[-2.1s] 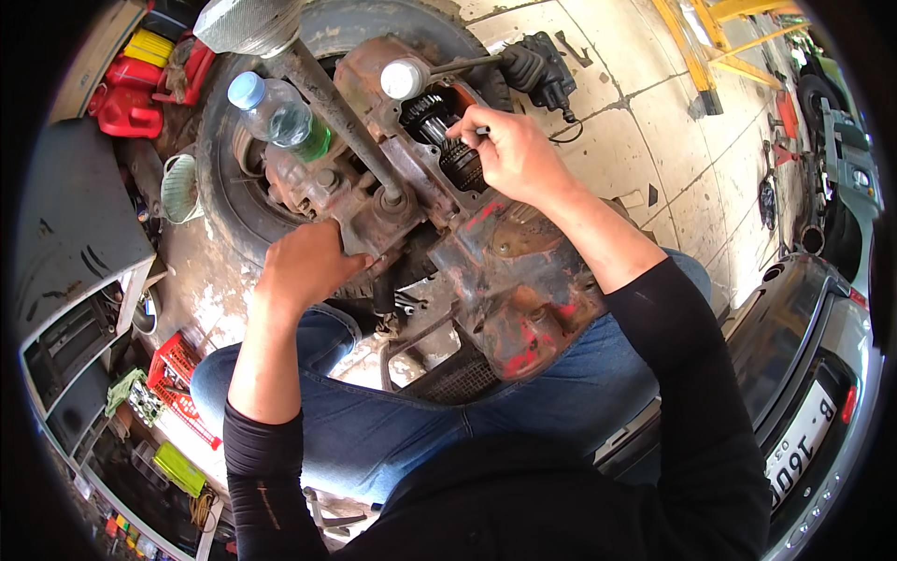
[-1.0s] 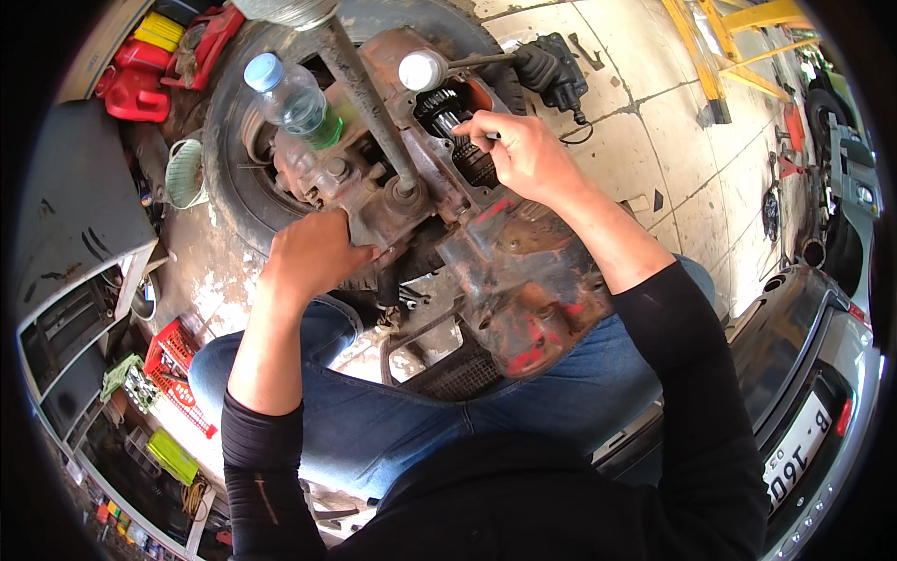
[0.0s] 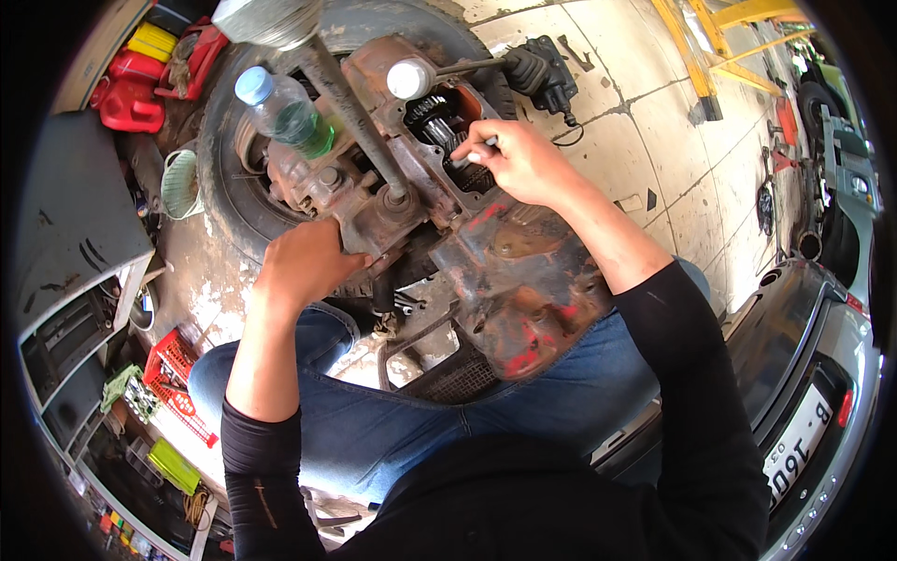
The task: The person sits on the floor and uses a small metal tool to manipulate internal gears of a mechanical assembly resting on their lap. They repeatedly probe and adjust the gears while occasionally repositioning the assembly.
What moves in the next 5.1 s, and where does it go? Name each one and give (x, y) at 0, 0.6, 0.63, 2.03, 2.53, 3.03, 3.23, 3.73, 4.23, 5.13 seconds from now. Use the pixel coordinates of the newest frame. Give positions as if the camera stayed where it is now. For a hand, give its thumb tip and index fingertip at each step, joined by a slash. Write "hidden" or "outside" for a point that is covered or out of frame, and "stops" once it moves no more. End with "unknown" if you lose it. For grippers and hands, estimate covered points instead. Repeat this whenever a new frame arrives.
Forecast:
small silver metal tool: (474, 154) (480, 130) (485, 128) (487, 115) (485, 123) (474, 132) (491, 126) (495, 111) (567, 75) (536, 81)
left hand: (363, 262)/(329, 245) (362, 262)/(326, 246) (362, 263)/(327, 247) (362, 259)/(328, 241) (360, 258)/(328, 243) (360, 258)/(327, 243) (361, 258)/(327, 243) (351, 257)/(315, 242) (313, 263)/(275, 260) (449, 406)/(443, 380)
right hand: (475, 147)/(489, 153) (488, 127)/(492, 131) (487, 125)/(490, 128) (491, 118)/(487, 116) (489, 118)/(488, 118) (489, 135)/(483, 135) (490, 123)/(486, 124) (489, 105)/(487, 99) (558, 53)/(564, 65) (529, 64)/(537, 79)

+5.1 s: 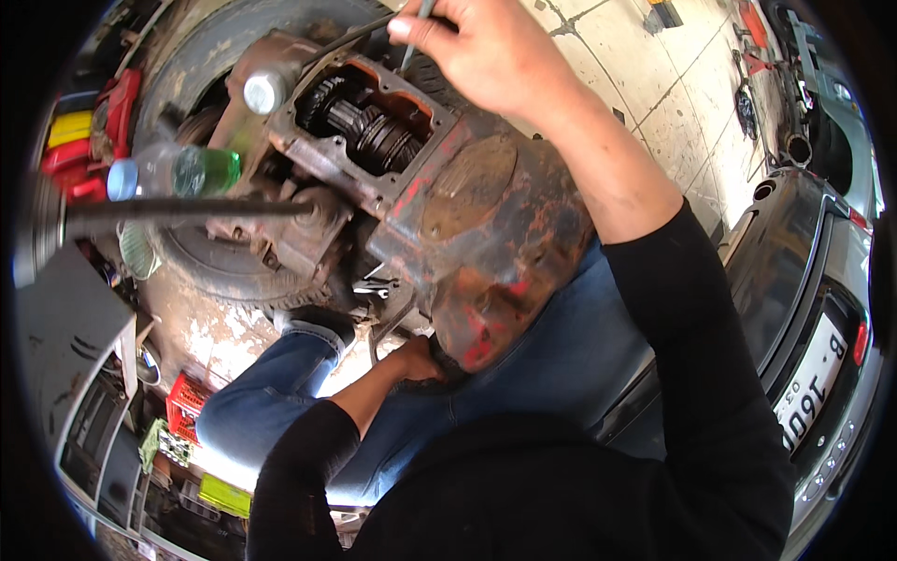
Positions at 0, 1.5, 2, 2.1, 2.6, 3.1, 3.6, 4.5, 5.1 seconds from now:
small silver metal tool: (416, 32) outside (488, 72) (462, 79) (505, 34) outside outside (444, 19) (358, 65)
left hand: (443, 380)/(434, 353) (425, 353)/(387, 317) (499, 343)/(417, 303) (489, 328)/(414, 295) (473, 324)/(411, 289) (473, 305)/(419, 265) (460, 313)/(404, 279) (475, 353)/(422, 301) (494, 376)/(439, 306)
right hand: (398, 17)/(421, 29) outside (494, 65)/(480, 69) (463, 79)/(456, 79) (517, 31)/(501, 31) outside outside outside/(431, 25) (359, 59)/(355, 65)

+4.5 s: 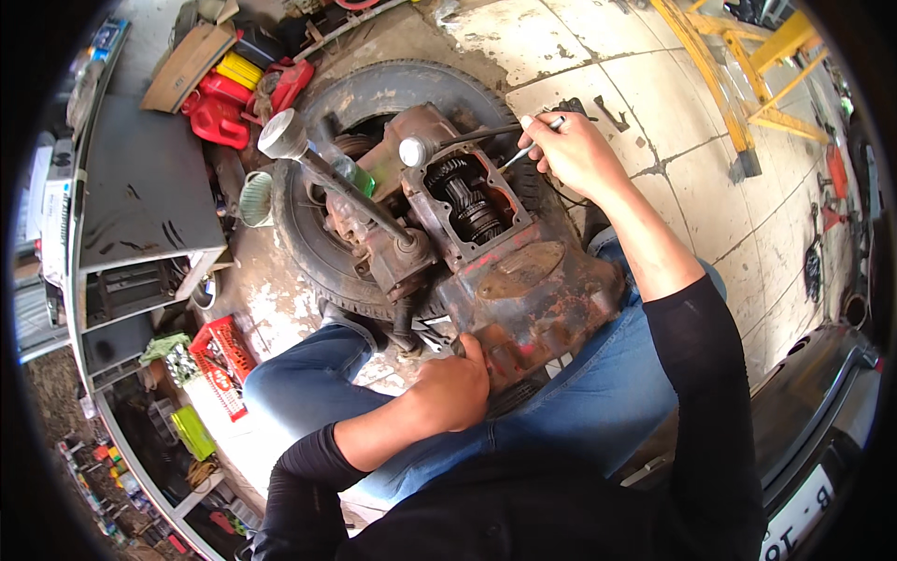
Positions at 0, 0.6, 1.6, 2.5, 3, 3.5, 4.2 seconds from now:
small silver metal tool: (531, 144) (473, 158) (469, 167) (473, 158) (475, 159) (467, 166) (469, 148)
left hand: (478, 400)/(456, 343) (483, 417)/(467, 351) (386, 244)/(386, 241) stops
right hand: (524, 119)/(523, 146) (474, 154)/(472, 157) (467, 164)/(466, 162) (466, 160)/(466, 150) (467, 162)/(466, 157) (458, 167)/(456, 162) (462, 149)/(459, 147)

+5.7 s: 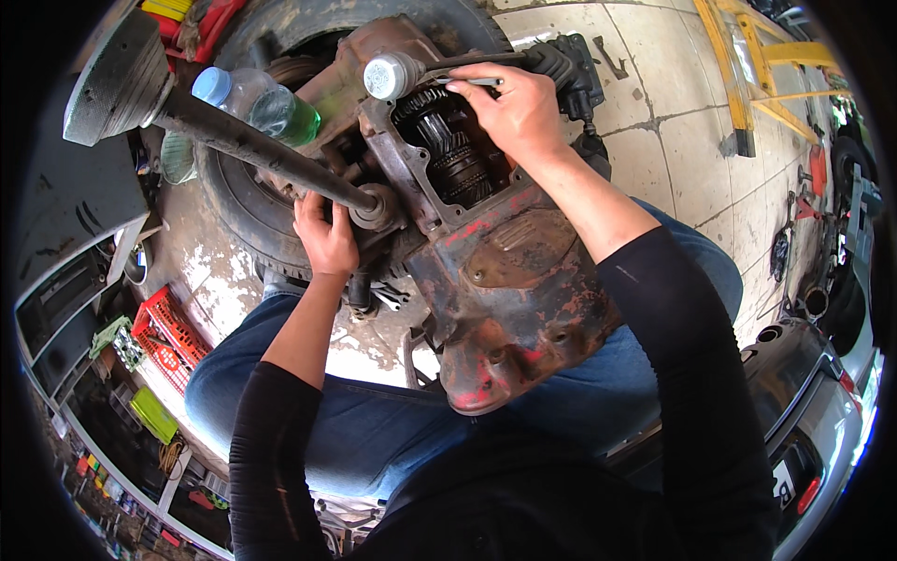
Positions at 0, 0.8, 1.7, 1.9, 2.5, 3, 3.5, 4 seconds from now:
small silver metal tool: (467, 81) (471, 76) (484, 76) (478, 76) (458, 87) (458, 84) (449, 98) (460, 87)
right hand: (448, 92)/(449, 79) (453, 75)/(453, 71) (468, 71)/(469, 68) (466, 72)/(467, 69) (448, 84)/(448, 78) (442, 86)/(439, 79) (442, 100)/(430, 93) (450, 84)/(451, 78)

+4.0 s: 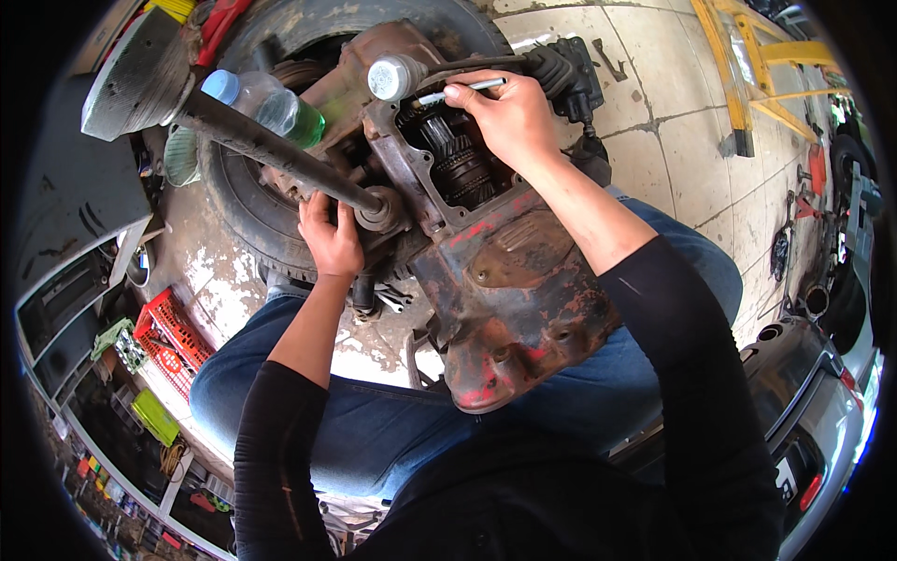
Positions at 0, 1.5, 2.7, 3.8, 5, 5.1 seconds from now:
small silver metal tool: (460, 91) (458, 90) (471, 96) (479, 82) (474, 91) (476, 89)
right hand: (450, 88)/(451, 82) (453, 83)/(452, 79) (465, 97)/(464, 95) (471, 79)/(470, 78) (467, 92)/(464, 88) (472, 88)/(469, 85)

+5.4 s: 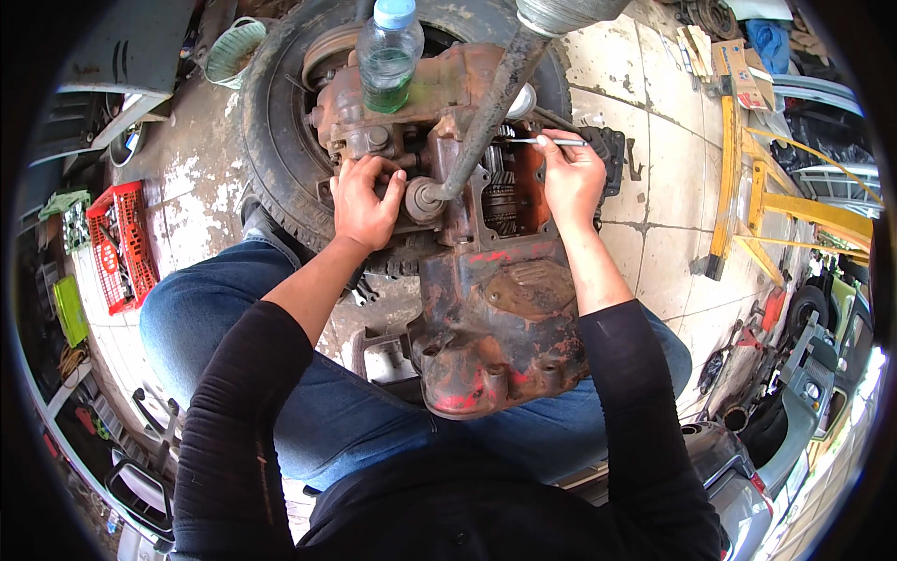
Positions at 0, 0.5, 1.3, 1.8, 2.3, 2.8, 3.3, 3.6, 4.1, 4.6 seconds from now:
small silver metal tool: (544, 142) (534, 150) (522, 141) (528, 136) (538, 134) (541, 136) (536, 137) (524, 139) (527, 125) (532, 123)
right hand: (543, 137)/(543, 133) (526, 147)/(531, 139) (514, 142)/(517, 131) (524, 136)/(525, 131) (534, 131)/(536, 129) (540, 132)/(539, 130) (528, 137)/(531, 134) (517, 138)/(520, 131) (522, 121)/(527, 121) (528, 121)/(532, 118)

